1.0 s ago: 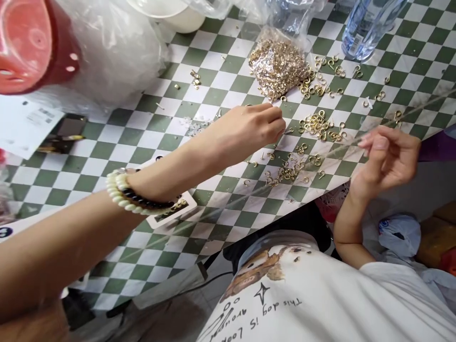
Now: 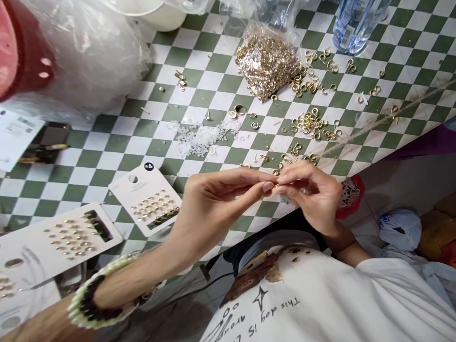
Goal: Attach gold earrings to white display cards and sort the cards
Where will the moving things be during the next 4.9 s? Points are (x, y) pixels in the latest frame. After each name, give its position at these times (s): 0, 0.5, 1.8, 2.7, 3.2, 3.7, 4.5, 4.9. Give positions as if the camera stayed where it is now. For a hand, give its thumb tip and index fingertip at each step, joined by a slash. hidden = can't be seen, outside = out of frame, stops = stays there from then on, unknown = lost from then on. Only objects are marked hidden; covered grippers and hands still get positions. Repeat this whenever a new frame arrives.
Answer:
small gold hoop earring: (276, 181) (283, 184) (279, 185) (316, 132) (311, 151) (302, 161) (271, 191) (215, 226)
left hand: (280, 185)/(280, 185) (284, 189)/(284, 191) (278, 189)/(278, 193) (279, 137)/(271, 131) (320, 157)/(314, 156) (305, 165)/(300, 169) (197, 193)/(209, 186) (169, 209)/(109, 201)
right hand: (275, 188)/(279, 184) (282, 184)/(286, 181) (278, 183)/(283, 182) (320, 132)/(318, 134) (313, 150)/(312, 146) (299, 158)/(303, 157) (274, 194)/(278, 192) (232, 220)/(226, 214)

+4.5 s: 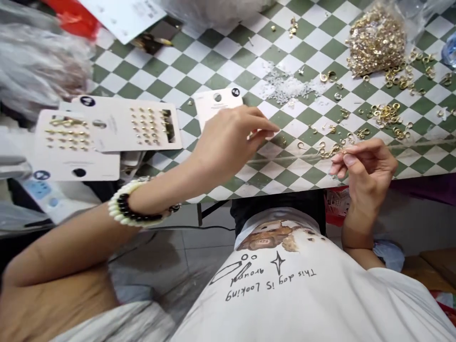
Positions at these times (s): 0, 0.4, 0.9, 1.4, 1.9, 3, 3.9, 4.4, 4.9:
white earring display card: (219, 106) (220, 120) (187, 136) (176, 124) (217, 141) (247, 166) (245, 166) (228, 169) (227, 166)
small gold hoop earring: (342, 152) (286, 161) (211, 173) (221, 163) hidden hidden hidden hidden hidden
left hand: (266, 133)/(274, 132) (228, 138)/(188, 108) (201, 159)/(192, 147) (182, 171)/(180, 149) (202, 182)/(204, 169) (234, 182)/(234, 181) (228, 179)/(234, 180) (232, 177)/(233, 180) (227, 177)/(232, 181)
right hand: (344, 156)/(349, 155) (303, 161)/(309, 151) (216, 176)/(216, 175) (224, 168)/(225, 169) (228, 166)/(231, 167) (372, 25)/(373, 22) (361, 38)/(357, 40) (238, 183)/(231, 189) (234, 180)/(233, 182)

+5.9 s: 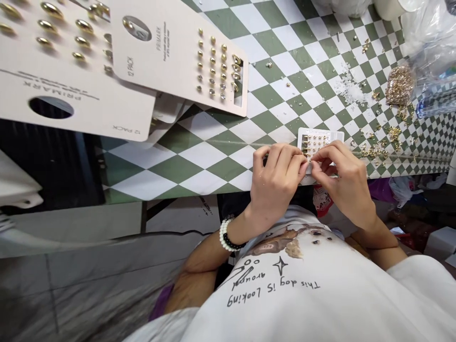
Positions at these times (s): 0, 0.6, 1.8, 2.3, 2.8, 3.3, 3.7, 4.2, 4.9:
white earring display card: (320, 145) (320, 145) (317, 143) (315, 145) (314, 143) (316, 144) (316, 142) (321, 152) (300, 75)
left hand: (308, 159)/(303, 164) (306, 161)/(304, 164) (305, 158)/(304, 164) (304, 158)/(305, 164) (304, 158)/(304, 164) (305, 159)/(304, 166) (305, 157)/(304, 166) (316, 171)/(315, 157) (298, 123)/(269, 108)
right hand: (315, 162)/(312, 166) (320, 161)/(313, 165) (318, 164)/(315, 167) (321, 160)/(316, 166) (319, 161)/(314, 167) (318, 161)/(313, 165) (313, 160)/(312, 167) (371, 115)/(368, 113) (369, 97)/(367, 97)

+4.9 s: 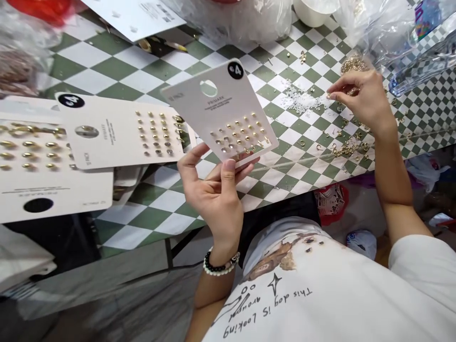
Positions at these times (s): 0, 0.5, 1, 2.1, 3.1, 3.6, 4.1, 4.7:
white earring display card: (222, 114) (220, 116) (236, 108) (301, 107) (278, 117) (280, 157) (282, 149) (285, 151)
small gold hoop earring: (318, 147) (303, 144) (300, 140) (294, 153) (290, 151) hidden hidden hidden
left hand: (234, 155)/(208, 149) (232, 155)/(207, 151) (258, 149)/(228, 142) (294, 156)/(280, 148) (289, 155)/(289, 153) (260, 173)/(268, 168) (270, 170)/(268, 173) (271, 172)/(271, 175)
right hand: (324, 97)/(324, 97) (302, 144)/(304, 147) (306, 142)/(303, 148) (300, 150)/(300, 162) (294, 152)/(289, 159) (321, 107)/(322, 107) (310, 70)/(312, 72) (299, 74)/(304, 81)

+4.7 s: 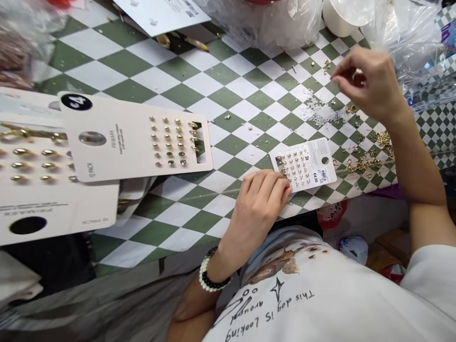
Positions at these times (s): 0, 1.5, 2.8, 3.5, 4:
white earring display card: (304, 165) (305, 171) (299, 166) (299, 168) (297, 159)
right hand: (324, 88)/(327, 93) (330, 140)/(330, 143) (296, 193)/(293, 197) (328, 130)/(331, 132) (305, 182)/(298, 185)

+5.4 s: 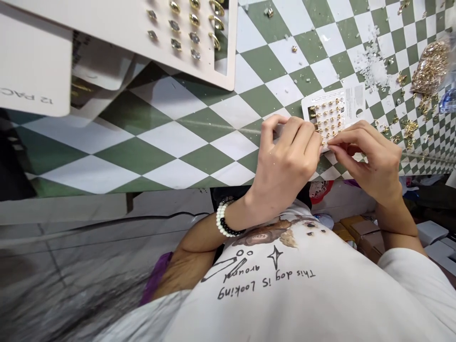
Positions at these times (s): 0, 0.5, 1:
white earring display card: (333, 114) (332, 111) (397, 142)
left hand: (319, 141)/(316, 149) (321, 137)/(315, 149) (363, 171)/(350, 175)
right hand: (333, 147)/(328, 147) (328, 144)/(327, 148) (423, 150)/(418, 129)

